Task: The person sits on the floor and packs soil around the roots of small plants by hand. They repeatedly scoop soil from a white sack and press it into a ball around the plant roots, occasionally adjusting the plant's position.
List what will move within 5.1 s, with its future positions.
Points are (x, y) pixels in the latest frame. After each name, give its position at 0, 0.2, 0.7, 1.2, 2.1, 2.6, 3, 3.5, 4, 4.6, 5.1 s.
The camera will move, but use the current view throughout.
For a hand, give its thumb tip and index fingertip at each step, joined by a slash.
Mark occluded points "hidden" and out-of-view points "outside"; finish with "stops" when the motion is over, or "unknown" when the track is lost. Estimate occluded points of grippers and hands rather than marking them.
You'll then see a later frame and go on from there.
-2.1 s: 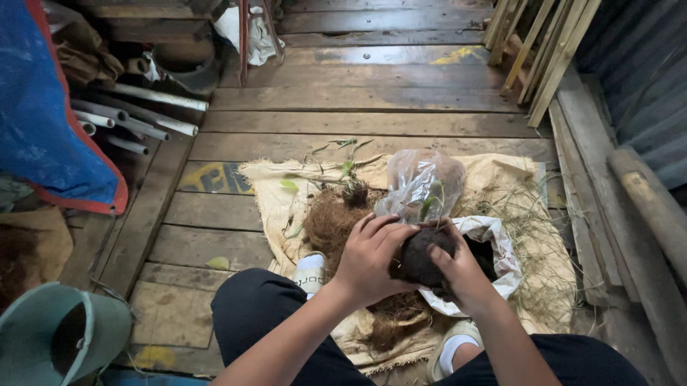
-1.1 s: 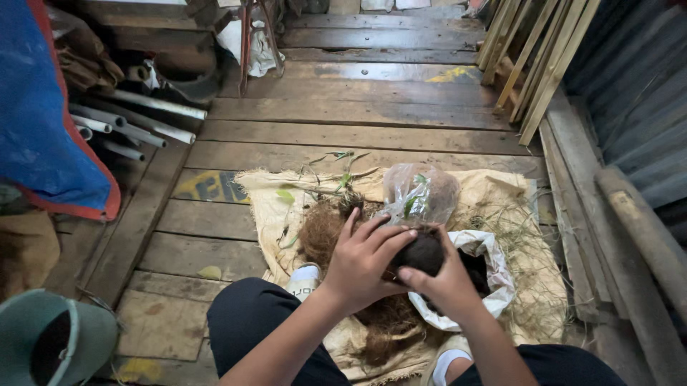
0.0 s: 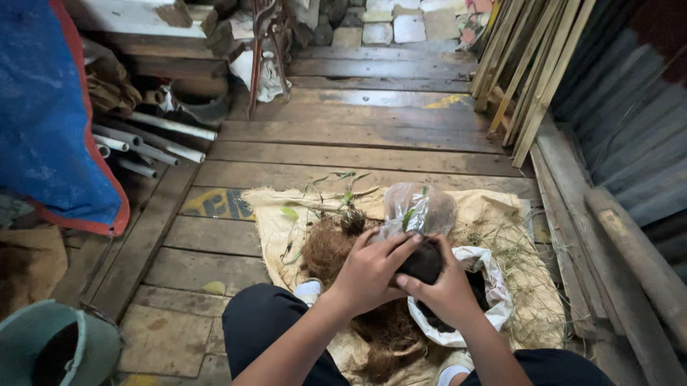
dark soil ball with small green plant: (420, 261) (417, 262) (410, 261) (409, 267) (405, 273) (404, 263) (403, 262) (402, 262) (397, 260) (403, 260) (400, 265)
left hand: (409, 291)/(417, 238) (407, 289)/(416, 242) (406, 289)/(417, 247) (414, 296)/(412, 243) (412, 300)/(403, 253) (419, 288)/(405, 241) (414, 292)/(399, 236) (412, 289)/(405, 239) stops
right hand: (402, 279)/(421, 242) (398, 282)/(418, 241) (389, 289)/(417, 233) (415, 276)/(423, 231) (437, 281)/(426, 232) (417, 280)/(424, 239) (429, 261)/(415, 243) (437, 254)/(413, 240) (428, 259)/(414, 247) (422, 271)/(417, 240) (421, 271)/(411, 244)

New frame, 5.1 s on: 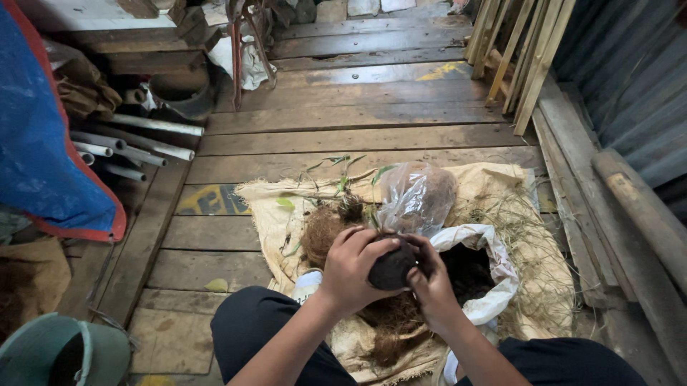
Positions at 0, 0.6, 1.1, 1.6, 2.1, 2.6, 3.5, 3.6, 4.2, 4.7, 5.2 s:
dark soil ball with small green plant: (391, 264) (438, 231) (397, 259) (400, 256) (402, 254) (403, 257) (404, 262) (404, 263) (402, 268) (403, 271) (400, 264)
handful of dark soil: hidden hidden hidden hidden hidden hidden (458, 270) (459, 270) (459, 290) (461, 281) (458, 284)
left hand: (406, 285)/(393, 242) (380, 241)/(389, 219) (351, 251)/(393, 233) (370, 236)/(396, 237) (381, 232)/(397, 237) (382, 234)/(396, 238) (384, 237)/(397, 242) (385, 238)/(397, 241) (384, 242)/(397, 246) (385, 244)/(399, 249) (369, 237)/(403, 243)
right hand: (414, 270)/(403, 238) (438, 237)/(453, 217) (451, 246)/(441, 233) (470, 246)/(476, 243) (444, 278)/(463, 258) (430, 281)/(443, 265) (452, 269)/(456, 265) (452, 270)/(455, 264) (454, 278)/(451, 281) (454, 270)/(452, 279) (462, 266)/(451, 274)

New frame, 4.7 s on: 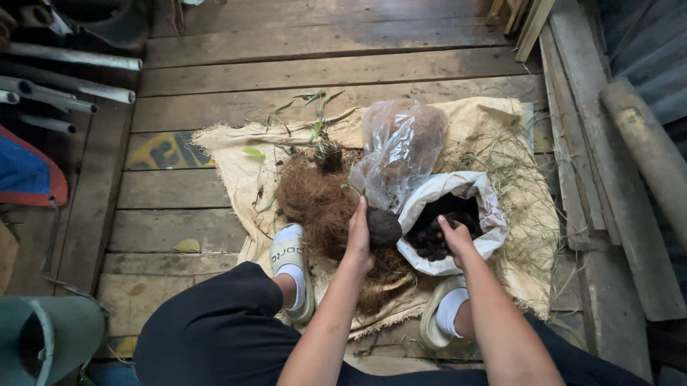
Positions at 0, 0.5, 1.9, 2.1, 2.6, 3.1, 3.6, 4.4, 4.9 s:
dark soil ball with small green plant: (381, 227) (377, 222) (381, 210) (376, 215) (376, 215) (374, 213) (374, 213) (377, 211) (376, 207)
handful of dark soil: (445, 227) (441, 230) (440, 226) (441, 226) (447, 215) (451, 208) (457, 214) (447, 217) (447, 216)
left hand: (361, 199)/(377, 203) (341, 193)/(381, 198) (361, 195)/(380, 195) (348, 195)/(382, 193) (341, 193)/(377, 192) (338, 196)/(370, 192) (341, 193)/(372, 191) (344, 193)/(377, 189) (342, 186)/(379, 183)
right hand: (438, 217)/(436, 225) (447, 212)/(435, 220) (440, 217)/(438, 215) (436, 221)/(439, 215) (439, 215)/(442, 211) (444, 210)/(448, 204) (472, 199)/(457, 201) (452, 194)/(443, 206) (457, 201)/(442, 201)

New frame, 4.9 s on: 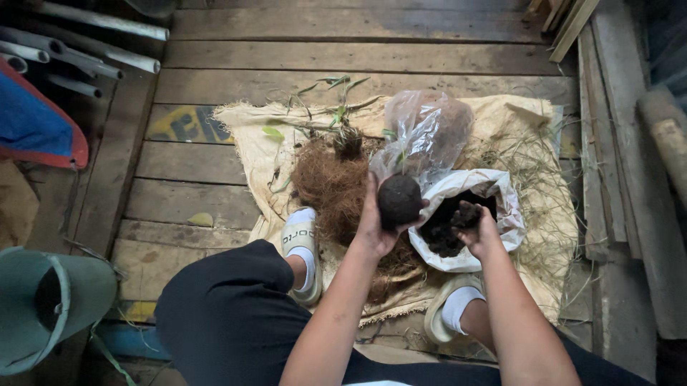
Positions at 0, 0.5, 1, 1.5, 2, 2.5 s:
dark soil ball with small green plant: (399, 200) (396, 207) (394, 200) (387, 199) (399, 205) (390, 213)
handful of dark soil: (466, 217) (481, 196) (438, 193) hidden hidden hidden
left hand: (367, 176)/(404, 177) (377, 193)/(393, 177) (365, 183)/(389, 175) (369, 187)/(384, 177) (385, 198)/(395, 190) (377, 200)/(383, 186)
right hand: (477, 203)/(461, 201) (497, 183)/(477, 179) (444, 192)/(435, 178) (398, 214)/(401, 186) (405, 211)/(408, 189) (410, 260)/(411, 194)

